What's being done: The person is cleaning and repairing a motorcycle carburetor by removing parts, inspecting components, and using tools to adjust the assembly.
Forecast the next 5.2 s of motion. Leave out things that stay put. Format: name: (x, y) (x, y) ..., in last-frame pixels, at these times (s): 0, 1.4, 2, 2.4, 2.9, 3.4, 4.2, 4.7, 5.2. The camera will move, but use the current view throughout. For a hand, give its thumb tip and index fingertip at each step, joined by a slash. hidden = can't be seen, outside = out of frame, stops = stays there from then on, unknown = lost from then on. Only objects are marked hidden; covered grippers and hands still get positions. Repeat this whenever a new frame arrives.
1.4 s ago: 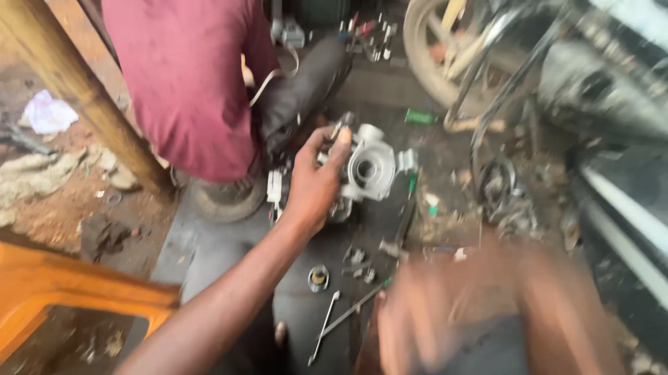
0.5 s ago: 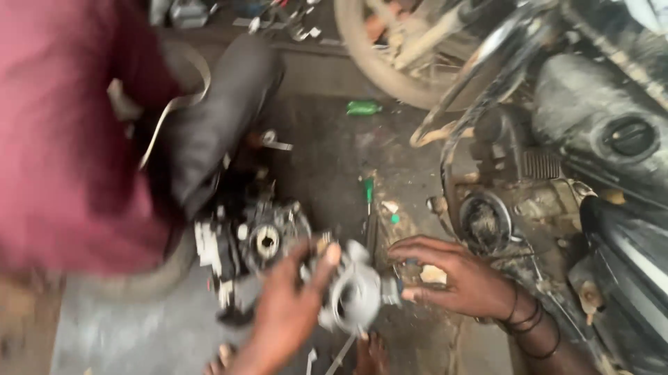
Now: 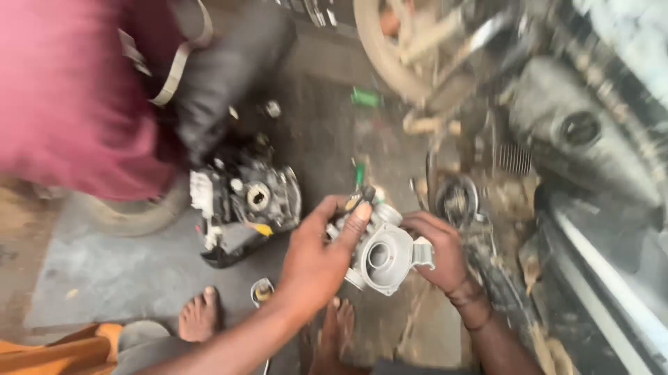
silver metal carburetor: (382, 250) (398, 290) (399, 288) (347, 259) (370, 260) (363, 280) (354, 265) (351, 281) (345, 278)
left hand: (365, 214)/(360, 210) (374, 257)/(373, 239) (396, 314)/(366, 236) (312, 248)/(325, 213) (360, 282)/(322, 215) (380, 316)/(375, 247) (372, 278)/(353, 242) (363, 298)/(342, 244) (359, 297)/(337, 247)
right hand: (397, 246)/(399, 228) (413, 304)/(423, 256) (410, 312)/(425, 255) (406, 322)/(395, 290) (428, 310)/(411, 320) (426, 318)/(402, 330) (397, 300)/(405, 291) (388, 313)/(401, 305) (393, 307)/(388, 307)

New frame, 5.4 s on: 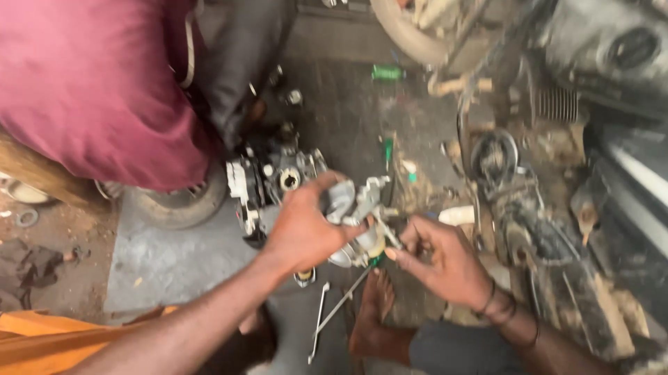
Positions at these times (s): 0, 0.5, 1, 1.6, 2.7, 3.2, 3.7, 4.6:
silver metal carburetor: (356, 219) (353, 228) (348, 235) (352, 224) (353, 226) (354, 238) stops
left hand: (367, 228)/(348, 190) (365, 238)/(352, 206) (359, 250)/(344, 215) (371, 236)/(347, 200) (356, 243)/(335, 189) (367, 238)/(345, 209) (364, 242)/(340, 209) (369, 250)/(341, 212)
right hand: (394, 255)/(406, 252) (388, 270)/(396, 264) (392, 275)/(383, 282) (390, 265)/(392, 263) (394, 271)/(403, 266) (393, 272)/(403, 269) (392, 269)/(406, 266) (393, 272)/(398, 272)

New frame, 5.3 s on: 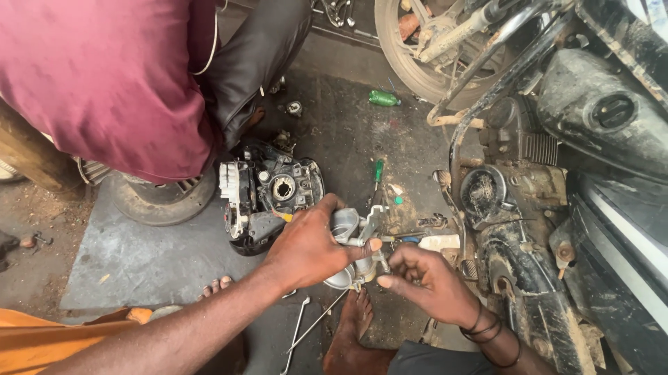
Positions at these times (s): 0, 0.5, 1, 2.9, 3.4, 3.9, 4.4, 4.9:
silver metal carburetor: (354, 247) (355, 248) (357, 248) (351, 235) (353, 234) (354, 228) (352, 237) (352, 239)
left hand: (371, 254)/(340, 214) (373, 255)/(343, 215) (377, 257)/(347, 218) (365, 245)/(343, 207) (364, 245)/(344, 206) (370, 234)/(339, 198) (366, 248)/(343, 206) (371, 246)/(344, 211)

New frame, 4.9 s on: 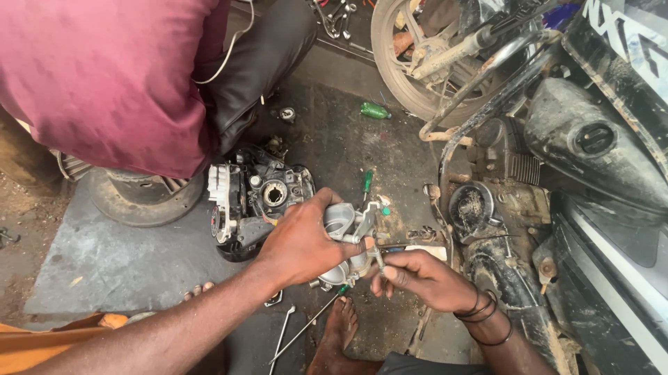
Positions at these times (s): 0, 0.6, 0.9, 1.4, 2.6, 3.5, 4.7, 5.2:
right hand: (385, 273)/(371, 283) (380, 282)/(377, 287) (374, 287)/(389, 287) (377, 284)/(379, 288) (376, 286)/(381, 281) (450, 272)/(461, 223) (388, 266)/(411, 201) (408, 266)/(405, 245)

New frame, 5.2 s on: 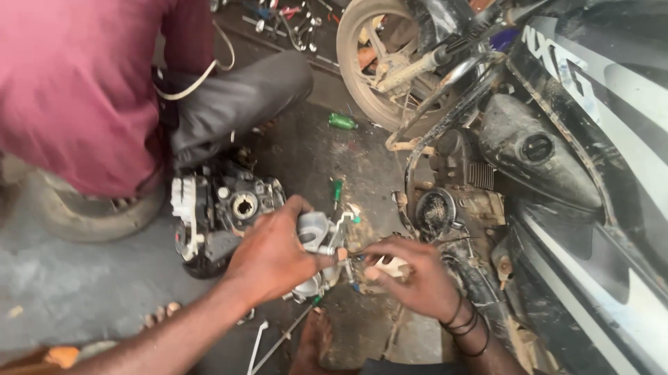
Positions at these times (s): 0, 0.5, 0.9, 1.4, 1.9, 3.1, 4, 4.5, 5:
left hand: (335, 258)/(308, 219) (344, 257)/(305, 220) (346, 259)/(307, 224) (347, 258)/(311, 226) (347, 259)/(313, 220) (350, 261)/(315, 226) (350, 259)/(316, 224) (345, 259)/(317, 221) (348, 245)/(318, 209)
right hand: (370, 270)/(368, 250) (348, 292)/(362, 282) (349, 290)/(362, 287) (351, 293)/(362, 289) (354, 292)/(352, 290) (362, 284)/(349, 300) (353, 295)/(357, 291) (354, 291)/(373, 283) (365, 278)/(368, 271)

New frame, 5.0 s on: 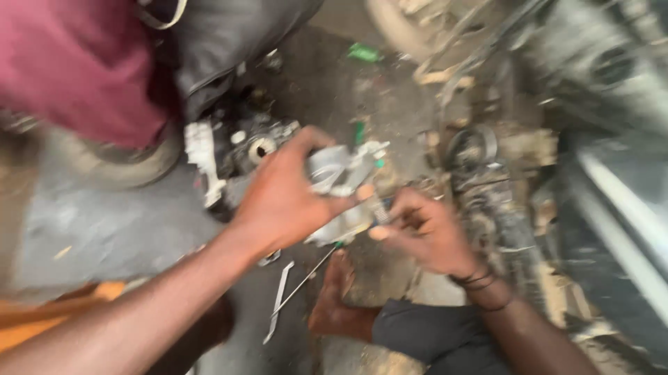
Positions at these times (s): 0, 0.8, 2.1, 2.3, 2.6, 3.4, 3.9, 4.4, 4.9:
silver metal carburetor: (340, 193) (333, 191) (327, 205) stops
left hand: (360, 195)/(328, 155) (354, 195)/(319, 157) (351, 207)/(317, 174) (352, 206)/(318, 173) (353, 210)/(320, 173) (348, 209)/(316, 173) (353, 209)/(317, 171) (351, 216)/(320, 174) (350, 216)/(321, 169)
right hand: (383, 230)/(388, 223) (531, 233)/(490, 194) (369, 239)/(361, 249) (365, 242)/(379, 245) (361, 243)/(389, 239) (360, 243)/(380, 239) (360, 241)/(382, 237) (359, 245)/(381, 242) (359, 246)/(384, 244)

